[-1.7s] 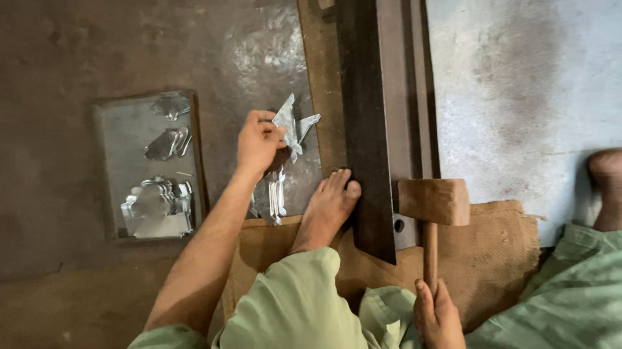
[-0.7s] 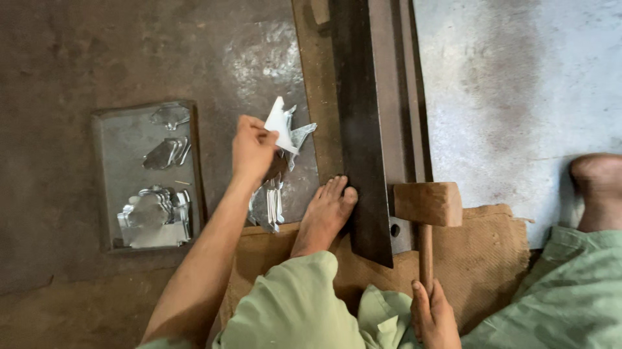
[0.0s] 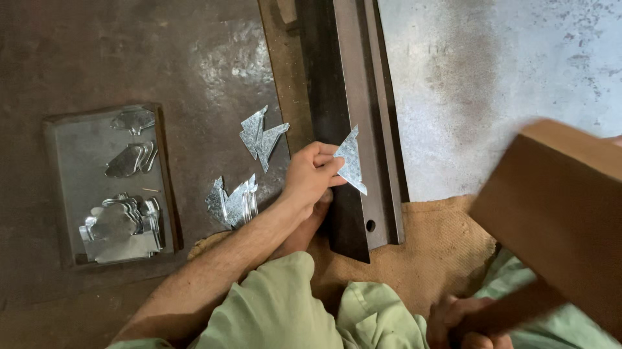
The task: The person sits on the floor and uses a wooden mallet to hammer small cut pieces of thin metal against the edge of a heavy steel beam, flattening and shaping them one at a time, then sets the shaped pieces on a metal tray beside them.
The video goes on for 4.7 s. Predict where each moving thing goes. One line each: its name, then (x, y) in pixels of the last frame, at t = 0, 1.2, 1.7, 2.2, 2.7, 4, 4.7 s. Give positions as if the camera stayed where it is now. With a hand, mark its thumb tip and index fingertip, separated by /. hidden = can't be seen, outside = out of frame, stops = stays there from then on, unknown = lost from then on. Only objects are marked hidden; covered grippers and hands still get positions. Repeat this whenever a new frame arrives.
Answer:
wooden mallet: (554, 242) (400, 203) (397, 203) (403, 194) (402, 180) (393, 208) (525, 224)
triangular metal piece: (350, 161) (244, 202) hidden hidden hidden hidden hidden
triangular metal piece: (253, 128) (253, 128) (253, 130) (347, 164) (350, 162) hidden hidden
triangular metal piece: hidden hidden hidden (255, 126) (255, 126) (261, 119) (350, 167)
left hand: (340, 161)/(341, 155) (232, 183)/(219, 173) (251, 140)/(238, 124) (340, 161)/(339, 157) (340, 165)/(339, 159) (268, 123)/(257, 122) (338, 161)/(338, 153)
right hand: (464, 342)/(442, 325) (396, 268)/(399, 284) (393, 272)/(395, 278) (407, 274)/(402, 278) (408, 268)/(411, 272) (393, 274)/(395, 277) (432, 303)/(429, 299)

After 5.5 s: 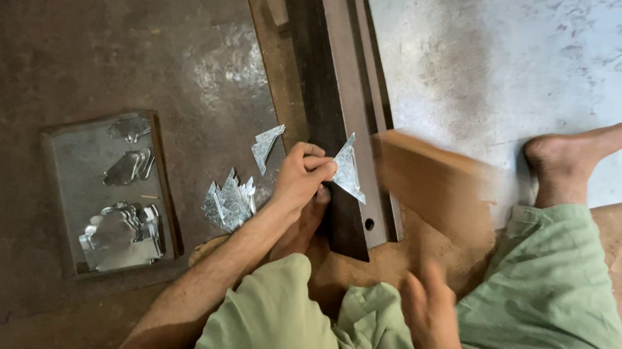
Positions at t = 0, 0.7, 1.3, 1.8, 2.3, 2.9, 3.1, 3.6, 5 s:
wooden mallet: (434, 199) (383, 182) (415, 186) (420, 229) (460, 172) (420, 193) (388, 201) (382, 199) (389, 200)
triangular metal piece: (347, 169) (344, 170) (348, 170) (397, 160) (391, 157) (406, 161) (249, 179) hidden hidden
triangular metal piece: hidden hidden hidden hidden hidden hidden hidden (267, 138) (231, 140)
left hand: (332, 164)/(322, 154) (341, 174)/(341, 173) (337, 178)/(336, 173) (372, 167)/(371, 156) (371, 157)/(376, 160) (367, 155)/(369, 149) (240, 190)/(230, 184) (264, 157)/(251, 128) (236, 146)/(218, 141)
right hand: (410, 280)/(412, 281) (393, 269)/(396, 276) (415, 273)/(407, 281) (419, 299)/(414, 311) (425, 238)/(420, 252) (411, 261)/(406, 271) (386, 273)/(385, 277) (380, 261)/(382, 267) (382, 262)/(381, 271)

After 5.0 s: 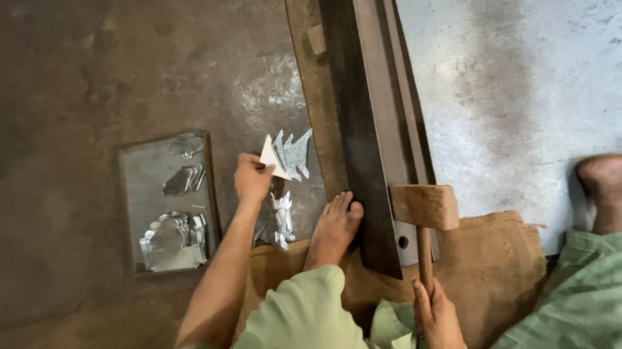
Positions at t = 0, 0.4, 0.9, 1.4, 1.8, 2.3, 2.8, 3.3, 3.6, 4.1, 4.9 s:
wooden mallet: (424, 220) (428, 209) (432, 195) (439, 177) (422, 207) (432, 221) (433, 218) (453, 212) (468, 220) (439, 233) (470, 219)
triangular metal piece: (271, 159) (380, 168) (378, 171) (378, 169) (308, 198) hidden hidden hidden hidden hidden hidden
triangular metal piece: (280, 150) (280, 150) (280, 150) (280, 150) (280, 150) (278, 150) (372, 178) (381, 181) (381, 181) (269, 185) hidden
triangular metal piece: hidden hidden hidden hidden hidden hidden (293, 151) (293, 151) (293, 151) (293, 151) (378, 172)
left hand: (276, 164)/(260, 160) (369, 170)/(367, 165) (369, 174)/(367, 169) (371, 169)/(363, 167) (298, 200)/(298, 193) (282, 169)/(266, 146) (361, 179)/(358, 171) (371, 182)/(368, 178) (372, 184)/(368, 177) (273, 182)/(260, 174) (369, 176)/(372, 167)
right hand: (416, 284)/(415, 294) (428, 284)/(430, 292) (437, 282)/(443, 283) (439, 269)/(445, 279) (437, 292)/(441, 298) (434, 296)/(438, 310) (437, 299)/(438, 309) (447, 296)/(451, 296) (441, 292)/(450, 290) (437, 308)/(442, 318) (470, 314)/(464, 321)

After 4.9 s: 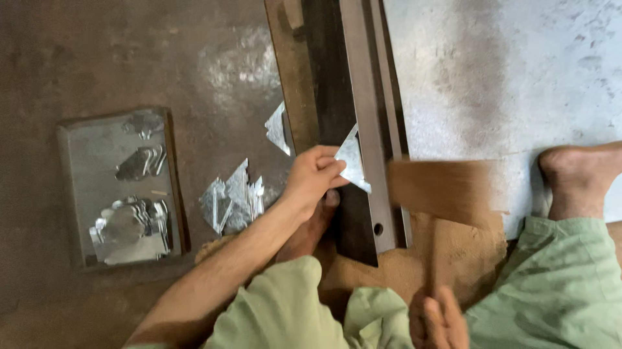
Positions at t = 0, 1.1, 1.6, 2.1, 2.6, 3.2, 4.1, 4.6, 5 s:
wooden mallet: (437, 207) (406, 216) (404, 210) (403, 209) (524, 342) (404, 173) (432, 226) (513, 270) (504, 240)
triangular metal piece: (352, 160) (266, 176) (253, 178) (242, 179) stops
triangular metal piece: (277, 128) (277, 128) (284, 132) (324, 143) (355, 155) (355, 155) (361, 176) stops
left hand: (343, 163)/(345, 155) (259, 180)/(243, 161) (283, 141)/(271, 128) (320, 147)/(312, 133) (347, 158)/(348, 146) (348, 158)/(350, 147) (355, 181)/(351, 169) stops
right hand: (433, 297)/(427, 303) (402, 287)/(406, 292) (398, 283)/(405, 293) (401, 283)/(405, 286) (465, 300)/(457, 300) (403, 263)/(412, 268) (417, 303)/(426, 310) (454, 318)/(446, 312) (443, 299)/(433, 300)

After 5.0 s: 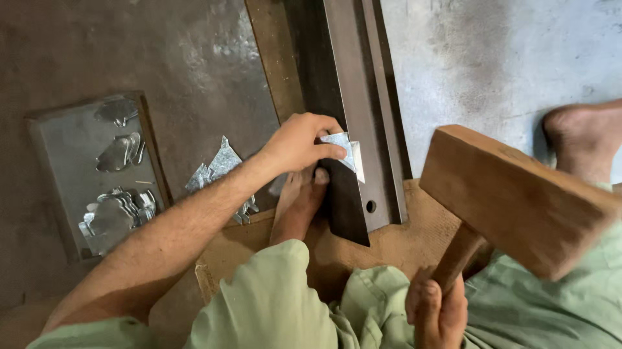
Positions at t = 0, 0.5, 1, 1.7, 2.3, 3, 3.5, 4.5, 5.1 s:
wooden mallet: (501, 213) (413, 170) (499, 169) (443, 191) (446, 175) (477, 129) (409, 183) (405, 172) (438, 172)
triangular metal piece: (346, 153) (345, 153) (343, 156) (404, 141) (391, 155) (420, 195) (343, 153) stops
left hand: (342, 155)/(339, 142) (340, 155)/(338, 139) (343, 157)/(324, 134) (378, 141)/(382, 134) (364, 155)/(366, 157) (397, 214)/(391, 196) (333, 163)/(332, 168) (339, 163)/(339, 165) (337, 164)/(332, 168)
right hand: (434, 276)/(425, 277) (401, 255)/(401, 273) (454, 244)/(435, 260) (426, 265)/(418, 281) (405, 237)/(402, 246) (404, 221)/(421, 212) (384, 254)/(393, 261) (406, 263)/(411, 272) (413, 256)/(410, 265)

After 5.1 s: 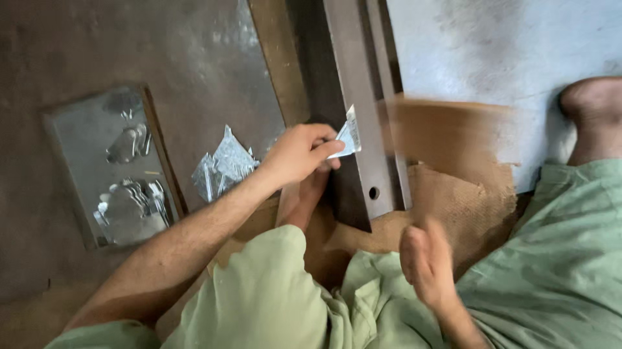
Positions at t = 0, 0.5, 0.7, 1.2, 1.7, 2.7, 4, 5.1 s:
wooden mallet: (442, 153) (463, 141) (413, 138) (464, 189) (471, 176) (402, 181) (420, 178) (450, 196)
triangular metal piece: (232, 153) (232, 153) (232, 153) (232, 153) (232, 153) (232, 153) (232, 153) (347, 131)
triangular metal piece: (346, 137) (346, 136) (344, 142) (400, 162) (402, 155) (269, 85) (248, 93) (246, 103)
left hand: (340, 147)/(335, 152) (340, 143)/(332, 150) (339, 147)/(328, 150) (375, 146)/(375, 138) (382, 140)/(384, 143) (249, 64)/(234, 38) (239, 98)/(227, 94) (345, 137)/(344, 124)
right hand: (417, 237)/(414, 247) (446, 220)/(422, 238) (424, 222)/(407, 244) (451, 272)/(444, 284) (428, 249)/(417, 258) (390, 240)/(394, 251) (395, 238)/(400, 250) (429, 272)/(432, 273)

